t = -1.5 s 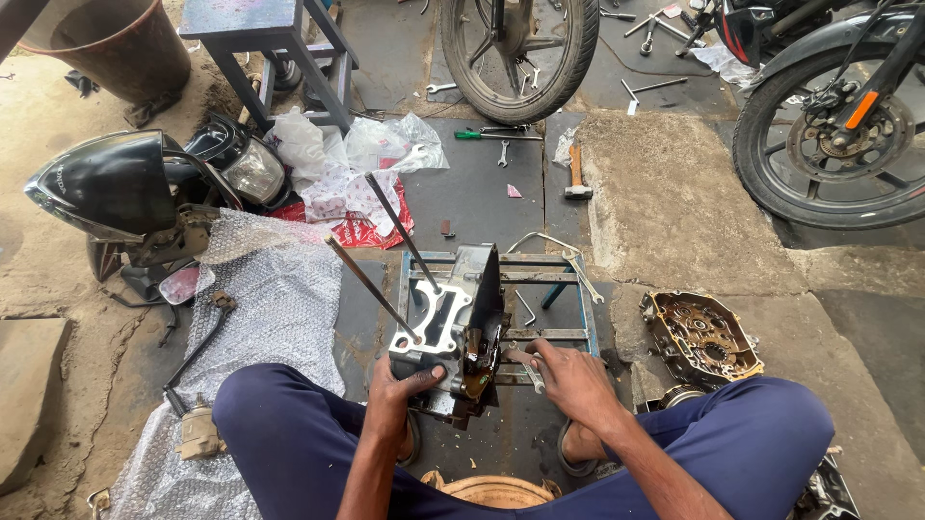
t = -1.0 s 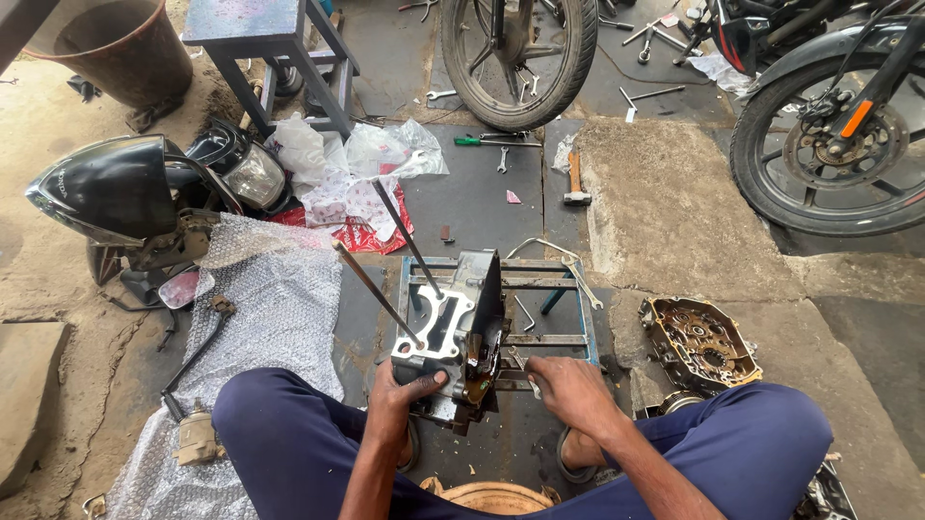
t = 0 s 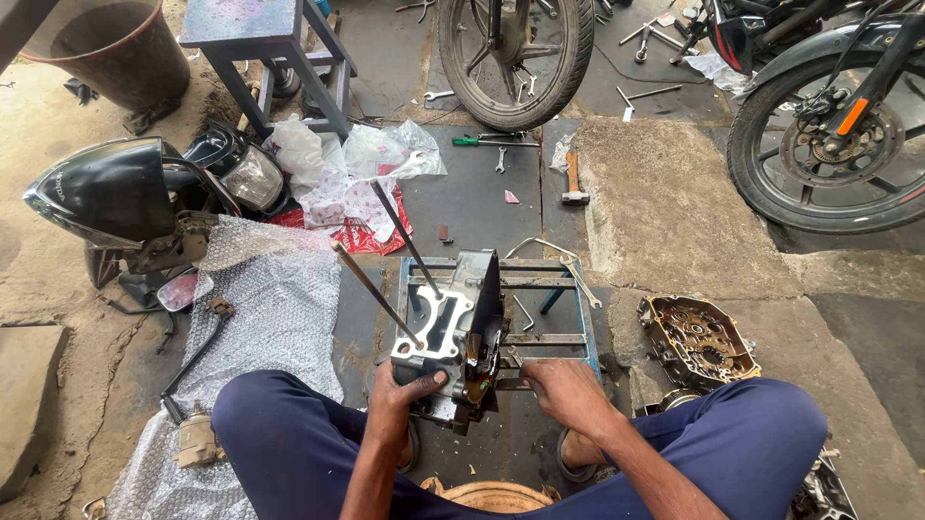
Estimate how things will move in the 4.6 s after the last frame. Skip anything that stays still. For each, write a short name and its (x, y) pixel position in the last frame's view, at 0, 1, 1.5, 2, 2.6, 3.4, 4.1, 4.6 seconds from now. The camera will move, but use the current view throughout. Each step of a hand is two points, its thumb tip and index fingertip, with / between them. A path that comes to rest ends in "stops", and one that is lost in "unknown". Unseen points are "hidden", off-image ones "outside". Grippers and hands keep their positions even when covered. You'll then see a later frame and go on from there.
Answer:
flat metal scraper blade: (515, 365) (527, 361) (531, 344) (523, 344) (530, 354) (521, 356) (526, 379) (547, 365)
left hand: (449, 368)/(440, 356) (444, 379)/(439, 370) (436, 375)/(434, 358) (465, 386)/(455, 374) (474, 386)/(464, 372) (474, 389)/(463, 357) (467, 386)/(458, 366) (447, 362)/(428, 349)
right hand: (525, 379)/(529, 378) (538, 369)/(537, 357) (545, 346)/(555, 348) (533, 337)/(527, 329) (530, 356)/(525, 357) (533, 369)/(530, 365) (541, 396)/(531, 386) (557, 370)/(550, 360)

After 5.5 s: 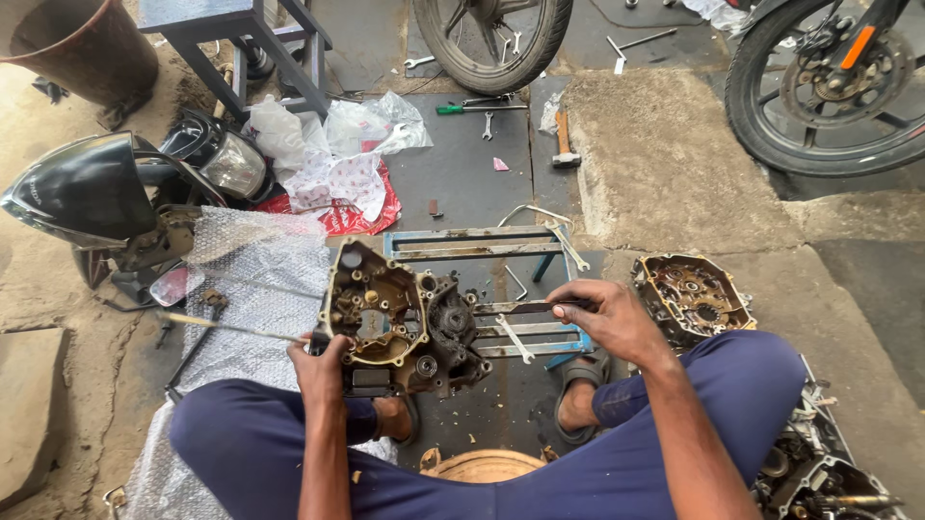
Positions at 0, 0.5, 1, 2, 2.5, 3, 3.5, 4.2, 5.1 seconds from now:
engine crankcase half with two long studs: (400, 321) (434, 323) stops
flat metal scraper blade: (523, 306) (543, 306) (542, 308) (494, 309) (498, 324) (507, 314) (503, 331) (540, 296) (541, 319)
left hand: (354, 319)/(310, 311) (388, 323)/(356, 305) (393, 322)/(400, 321) (427, 294)/(401, 265) (423, 294)/(402, 273) (426, 297)/(405, 275) (426, 302)/(403, 278) (432, 291)/(401, 275) (406, 284)/(452, 262)
right hand: (554, 314)/(550, 303) (562, 314)/(556, 302) (556, 312)/(551, 301) (486, 300)/(475, 277) (484, 312)/(476, 292) (502, 304)/(494, 287) (491, 304)/(475, 282) (523, 287)/(530, 279) (518, 299)/(520, 285)

